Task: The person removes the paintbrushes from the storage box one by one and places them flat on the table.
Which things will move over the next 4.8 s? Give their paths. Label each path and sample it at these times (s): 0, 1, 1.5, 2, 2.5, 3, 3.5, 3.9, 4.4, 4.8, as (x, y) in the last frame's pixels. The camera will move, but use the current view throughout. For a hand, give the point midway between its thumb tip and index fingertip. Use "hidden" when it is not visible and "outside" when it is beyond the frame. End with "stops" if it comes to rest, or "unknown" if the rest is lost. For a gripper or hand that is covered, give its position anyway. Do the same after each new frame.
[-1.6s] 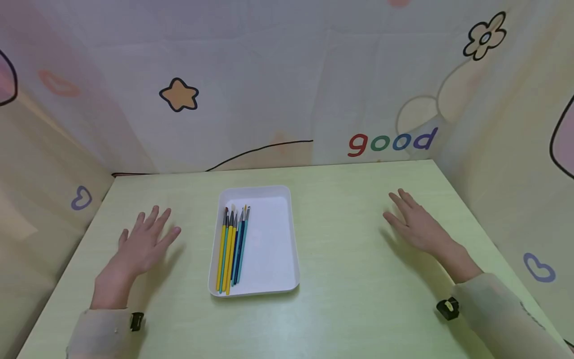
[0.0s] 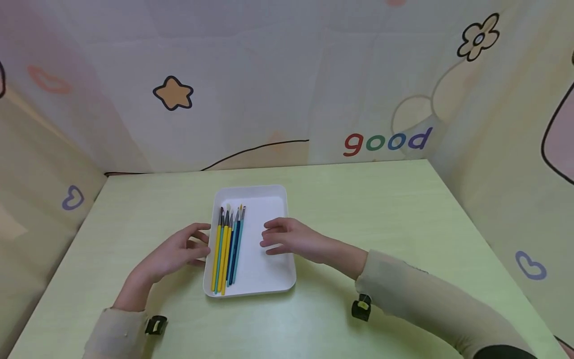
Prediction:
dark blue paintbrush: (235, 247) (228, 246) (223, 245) (222, 243) (223, 242) (229, 239) (239, 233) (250, 229) (264, 227) (277, 224)
teal paintbrush: (239, 245) (232, 244) (224, 249) (225, 246) (228, 246) (245, 251) (268, 249) stops
medium yellow paintbrush: (227, 251) (227, 251) (227, 251) (227, 251) (227, 251) (239, 254) (229, 252) stops
right hand: (269, 229) (240, 232) (233, 233) (228, 236) (228, 236) (235, 232) (243, 226) (252, 222) (265, 219) (278, 216)

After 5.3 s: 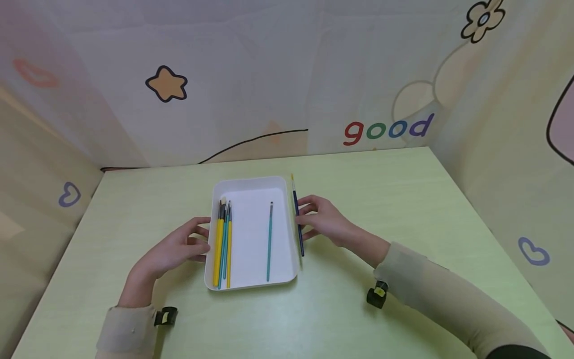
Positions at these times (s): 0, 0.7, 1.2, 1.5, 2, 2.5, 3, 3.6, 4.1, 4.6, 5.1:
dark blue paintbrush: (298, 215) (306, 222) stops
teal paintbrush: (270, 241) (270, 241) (270, 241) (270, 241) (270, 241) (270, 241) (270, 241) (270, 242) (264, 242) (248, 243) (231, 245)
right hand: (298, 209) (307, 217) (306, 220) (305, 219) (303, 212) (284, 208) (267, 217) (267, 226) (267, 240) (254, 236) (238, 232)

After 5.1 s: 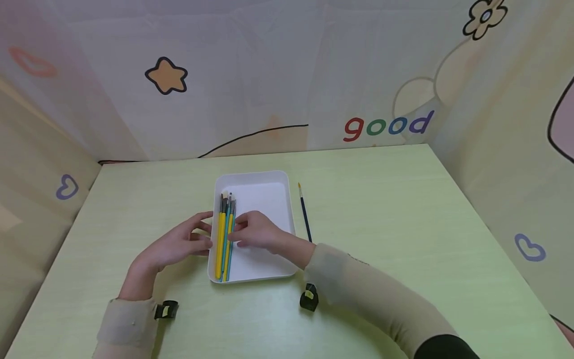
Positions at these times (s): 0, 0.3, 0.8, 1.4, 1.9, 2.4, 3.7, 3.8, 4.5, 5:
medium yellow paintbrush: (229, 239) (229, 239) (225, 238) (223, 238) (224, 238) (227, 237) (258, 232) (262, 232) (299, 219) (315, 218)
right hand: (238, 228) (233, 228) (232, 225) (229, 226) (230, 225) (232, 225) (258, 216) (262, 216) (296, 204) (312, 203)

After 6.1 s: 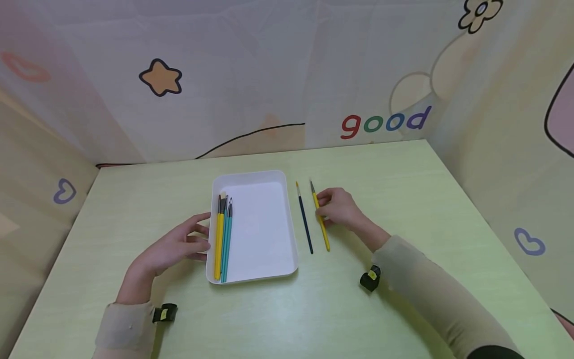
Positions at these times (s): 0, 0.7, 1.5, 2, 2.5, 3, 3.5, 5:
right hand: (316, 204) (316, 205) (313, 199) (295, 190) (261, 209) (240, 223) (232, 224) (225, 227)

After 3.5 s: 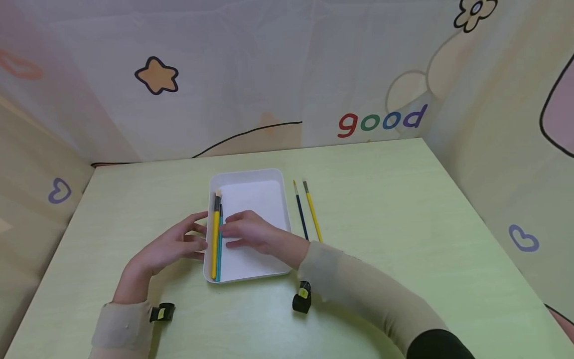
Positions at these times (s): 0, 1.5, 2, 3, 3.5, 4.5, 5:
thick yellow paintbrush: (215, 235) (214, 235) (213, 234) (229, 231) (245, 228) (282, 224) (308, 216)
right hand: (229, 223) (222, 226) (219, 228) (233, 223) (248, 220) (282, 216) (307, 208)

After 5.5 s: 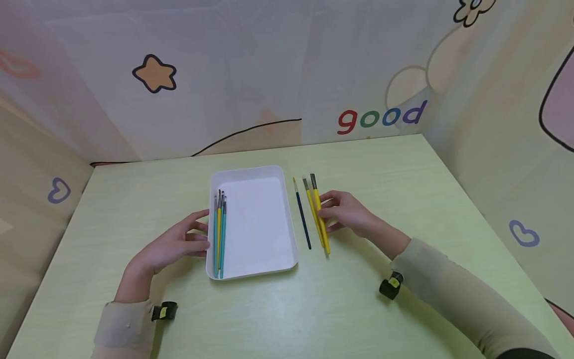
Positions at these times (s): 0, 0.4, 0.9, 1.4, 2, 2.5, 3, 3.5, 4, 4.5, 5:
right hand: (318, 205) (323, 203) (325, 203) (325, 204) (316, 191) (283, 197) (256, 210) (242, 219) (234, 220) (234, 220) (227, 225)

